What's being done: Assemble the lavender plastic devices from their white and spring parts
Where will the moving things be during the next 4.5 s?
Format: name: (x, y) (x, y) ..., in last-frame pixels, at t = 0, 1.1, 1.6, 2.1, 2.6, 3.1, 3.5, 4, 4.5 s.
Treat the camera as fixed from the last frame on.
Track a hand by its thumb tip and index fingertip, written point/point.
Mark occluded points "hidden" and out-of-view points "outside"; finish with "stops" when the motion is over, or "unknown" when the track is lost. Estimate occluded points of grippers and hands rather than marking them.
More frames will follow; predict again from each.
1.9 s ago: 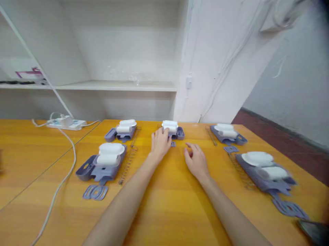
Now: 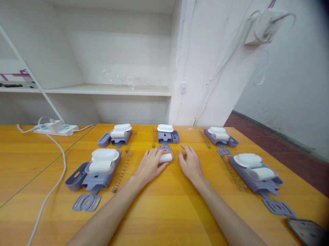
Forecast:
white oval brush piece: (165, 128) (165, 129) (190, 139) (190, 143) stops
lavender device body: (164, 137) (164, 137) (164, 137) (164, 137) (160, 132) (159, 132) (159, 132) (160, 132) (168, 132)
right hand: (181, 152)/(180, 146) (169, 131)/(169, 128) (193, 141)/(194, 139) (167, 134)/(172, 129) (158, 138)/(165, 133) (158, 139)/(163, 133) (156, 139)/(163, 131) (158, 137)/(162, 130) (169, 138)/(170, 130)

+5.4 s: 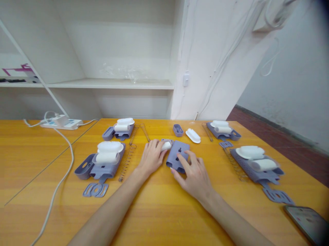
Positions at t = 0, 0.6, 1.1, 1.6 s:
white roller: (166, 146) (159, 143) (171, 145) (192, 151)
translucent plastic cap: (166, 146) (160, 143) (171, 144) (160, 142)
left hand: (166, 150)/(168, 143) (161, 146)/(159, 140) (167, 152)/(172, 145) (161, 148)/(161, 140)
right hand: (175, 169)/(177, 155) (175, 167)/(175, 157) (191, 149)/(186, 145) (192, 146)/(194, 139)

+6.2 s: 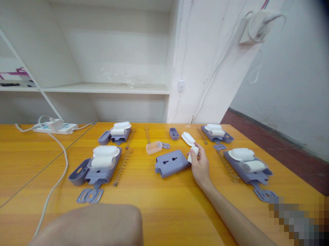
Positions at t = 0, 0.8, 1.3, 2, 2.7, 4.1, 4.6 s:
white roller: (193, 153) (193, 154) (193, 154) (192, 153) (188, 154) (183, 156) (182, 157)
right hand: (193, 150)/(195, 144) (192, 150)/(195, 143) (192, 150)/(195, 142) (192, 150)/(191, 146) (190, 150)/(188, 150) (184, 152)/(183, 151) (182, 154)/(179, 151)

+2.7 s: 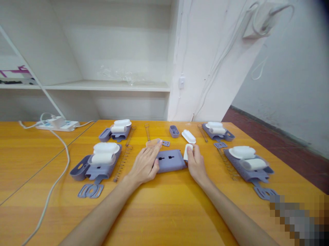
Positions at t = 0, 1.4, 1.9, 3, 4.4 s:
white roller: (188, 152) (183, 154) (181, 154) (181, 154) (179, 148)
lavender device body: (170, 161) (168, 159) (168, 158) (167, 156) (165, 152)
left hand: (159, 160)/(162, 143) (169, 171)/(167, 152) (169, 170)/(166, 150) (167, 168)/(165, 148) (166, 163)/(162, 145)
right hand: (189, 147)/(187, 148) (183, 149)/(182, 149) (181, 151)/(179, 149) (172, 167)/(177, 146) (193, 151)/(187, 156)

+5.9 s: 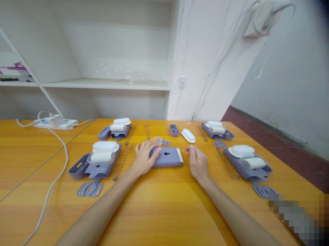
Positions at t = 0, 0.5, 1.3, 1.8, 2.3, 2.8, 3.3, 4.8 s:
white roller: (180, 155) (180, 155) (179, 153) (180, 152) (179, 147) (180, 148) (178, 150) (175, 147)
translucent plastic cap: (155, 142) (162, 139) (183, 150) (193, 150) (187, 149) (183, 148) (181, 150) (178, 147)
lavender device body: (166, 157) (166, 157) (167, 157) (168, 156) (166, 152) (167, 153) (165, 152) (162, 150)
left hand: (160, 150)/(161, 146) (166, 164)/(168, 143) (169, 159)/(169, 152) (174, 165)/(166, 150) (172, 162)/(163, 147) (172, 163)/(165, 148) (169, 163)/(164, 147) (167, 160)/(160, 145)
right hand: (191, 148)/(186, 152) (176, 158)/(182, 142) (179, 157)/(186, 139) (193, 154)/(194, 138) (185, 149)/(192, 139) (182, 149)/(187, 146) (181, 150)/(185, 146) (186, 155)/(177, 149)

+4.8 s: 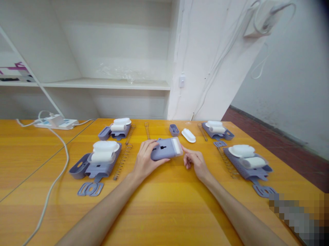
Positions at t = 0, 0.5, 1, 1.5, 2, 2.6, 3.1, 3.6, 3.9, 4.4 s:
white roller: (176, 146) (176, 147) (181, 156) (181, 156) (181, 156) (181, 156) (181, 156) (181, 156) hidden hidden
translucent plastic cap: (178, 146) (178, 147) (182, 157) (182, 157) (182, 157) (182, 157) (182, 157) (182, 156) hidden hidden
white oval brush piece: (188, 135) (188, 135) (188, 135) (188, 135) (187, 135) (186, 137) (187, 142) (188, 140) (170, 151) (163, 153)
lavender device body: (162, 150) (164, 150) (167, 157) (168, 158) (168, 158) (168, 158) (168, 158) (167, 158) (167, 160) (165, 162)
left hand: (167, 160)/(160, 144) (168, 160)/(162, 145) (170, 164)/(166, 153) (165, 157)/(163, 156) (165, 156)/(163, 156) (165, 156)/(163, 156) (165, 157)/(163, 155) (171, 164)/(165, 146) (170, 162)/(163, 142) (161, 156)/(163, 147)
right hand: (186, 154)/(178, 148) (187, 156)/(178, 149) (188, 148)/(183, 146) (190, 145)/(188, 139) (187, 146)/(188, 139) (187, 146)/(189, 136) (191, 148)/(191, 143) (191, 145)/(194, 142) (178, 153)/(179, 149) (173, 161)/(168, 151)

